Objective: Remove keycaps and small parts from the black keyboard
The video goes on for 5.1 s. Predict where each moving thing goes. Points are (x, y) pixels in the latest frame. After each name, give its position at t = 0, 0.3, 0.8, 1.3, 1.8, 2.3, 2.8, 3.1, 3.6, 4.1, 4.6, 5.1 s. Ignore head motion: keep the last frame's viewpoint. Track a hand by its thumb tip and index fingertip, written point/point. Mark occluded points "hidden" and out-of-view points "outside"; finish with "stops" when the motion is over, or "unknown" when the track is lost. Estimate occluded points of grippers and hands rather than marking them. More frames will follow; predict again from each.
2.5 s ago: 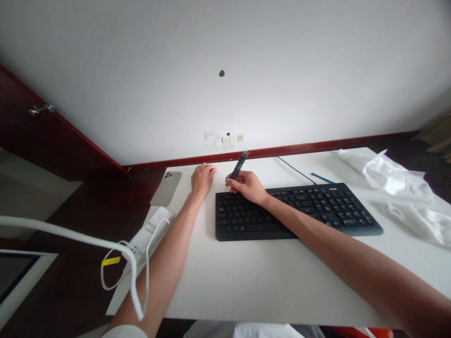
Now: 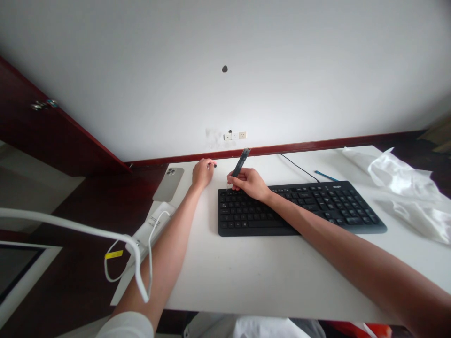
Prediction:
dark keycap puller tool: (240, 164) (240, 164) (245, 167) (247, 166) (248, 167) (246, 169) (242, 171) (246, 175) (245, 175) (244, 176) (240, 175) (237, 182)
left hand: (211, 164)/(216, 165) (210, 162)/(215, 161) (216, 171)/(220, 171) (223, 184)/(228, 188) (226, 189)/(231, 192) (225, 189)/(229, 193) (226, 189)/(231, 193) (224, 189)/(226, 191) (225, 191)/(228, 194) stops
right hand: (229, 179)/(228, 179) (228, 179)/(228, 179) (231, 177)/(229, 174) (233, 178)/(232, 175) (235, 170)/(234, 176) (232, 175)/(234, 182) (231, 183)/(231, 186) (235, 190)/(230, 185) (234, 189)/(231, 185) (234, 192)/(230, 188) (232, 192)/(230, 191) (231, 197)/(231, 193)

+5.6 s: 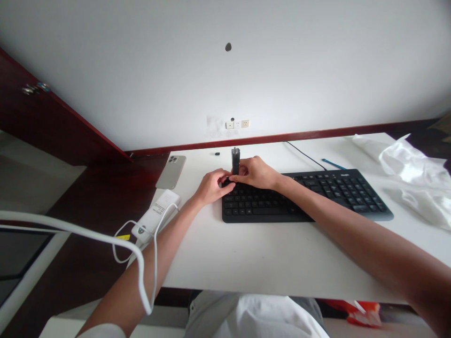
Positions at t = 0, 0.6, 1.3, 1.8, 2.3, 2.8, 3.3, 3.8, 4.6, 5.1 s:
dark keycap puller tool: (235, 162) (235, 161) (238, 156) (238, 156) (254, 144) stops
small black keycap: hidden hidden (232, 179) (234, 178) (219, 168) (218, 169) (218, 169) (220, 166) (218, 153) (217, 154)
left hand: (234, 184)/(231, 181) (234, 182)/(228, 185) (233, 182)/(233, 180) (233, 182)/(233, 180) (218, 170)/(218, 169) (215, 170)/(217, 167) (216, 172)/(218, 171) (221, 167)/(222, 168) (221, 155)/(223, 154) (220, 156)/(222, 151)
right hand: (231, 179)/(238, 177) (233, 176)/(229, 174) (233, 173)/(232, 171) (235, 173)/(234, 171) (244, 152)/(245, 155) (243, 156)/(244, 157) stops

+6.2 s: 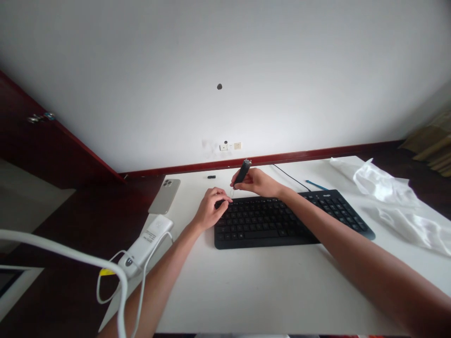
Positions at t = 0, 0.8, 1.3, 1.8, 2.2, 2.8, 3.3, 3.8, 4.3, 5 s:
dark keycap puller tool: (242, 174) (244, 185) (242, 189) (238, 190) (246, 195) (243, 192) (244, 198) (244, 197) stops
right hand: (236, 188)/(233, 183) (239, 198)/(232, 194) (237, 202)/(230, 200) (234, 203)/(230, 200) (239, 206)/(231, 205) (234, 203)/(232, 202) (235, 206)/(234, 208) (235, 207)/(233, 207) (234, 203)/(233, 205) (238, 205)/(233, 206)

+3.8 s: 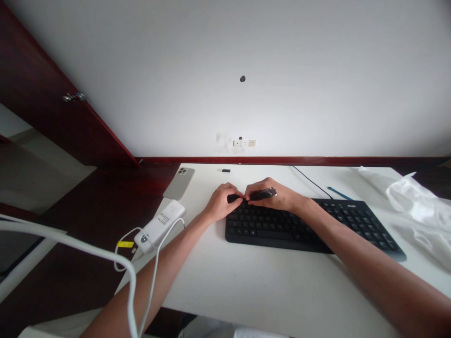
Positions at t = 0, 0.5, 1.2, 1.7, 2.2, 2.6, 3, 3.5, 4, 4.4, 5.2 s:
dark keycap puller tool: (261, 194) (267, 191) (265, 193) (265, 194) (267, 193) (267, 190) (265, 188) (263, 188) (259, 186) (257, 182) (256, 178)
right hand: (251, 203)/(248, 203) (251, 199)/(248, 201) (254, 202)/(248, 201) (252, 201)/(247, 200) (251, 201)/(249, 200) (250, 201)/(250, 199) (248, 199)/(249, 198) (249, 200)/(248, 198) (249, 199)/(246, 196) (249, 194)/(247, 191) (248, 190)/(248, 189)

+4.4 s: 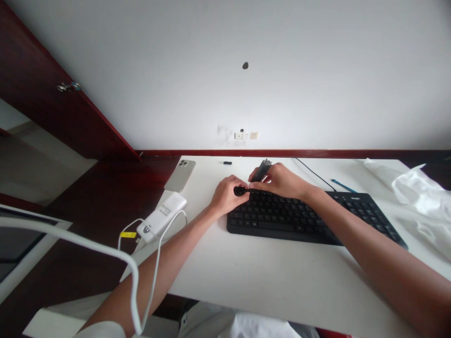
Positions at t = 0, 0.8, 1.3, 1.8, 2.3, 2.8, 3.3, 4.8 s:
dark keycap puller tool: (260, 174) (258, 170) (259, 167) (266, 162) stops
small black keycap: (248, 190) (246, 188) (246, 188) (245, 187) (223, 176) (224, 177) (228, 172) hidden
left hand: (247, 193)/(248, 189) (245, 191)/(246, 190) (245, 191)/(246, 190) (243, 188)/(244, 188) (223, 178)/(224, 177) (224, 179)/(226, 177) (228, 174)/(230, 175) (233, 164)/(236, 163)
right hand: (251, 186)/(250, 183) (250, 182)/(251, 181) (250, 179)/(253, 180) (255, 170)/(256, 173) stops

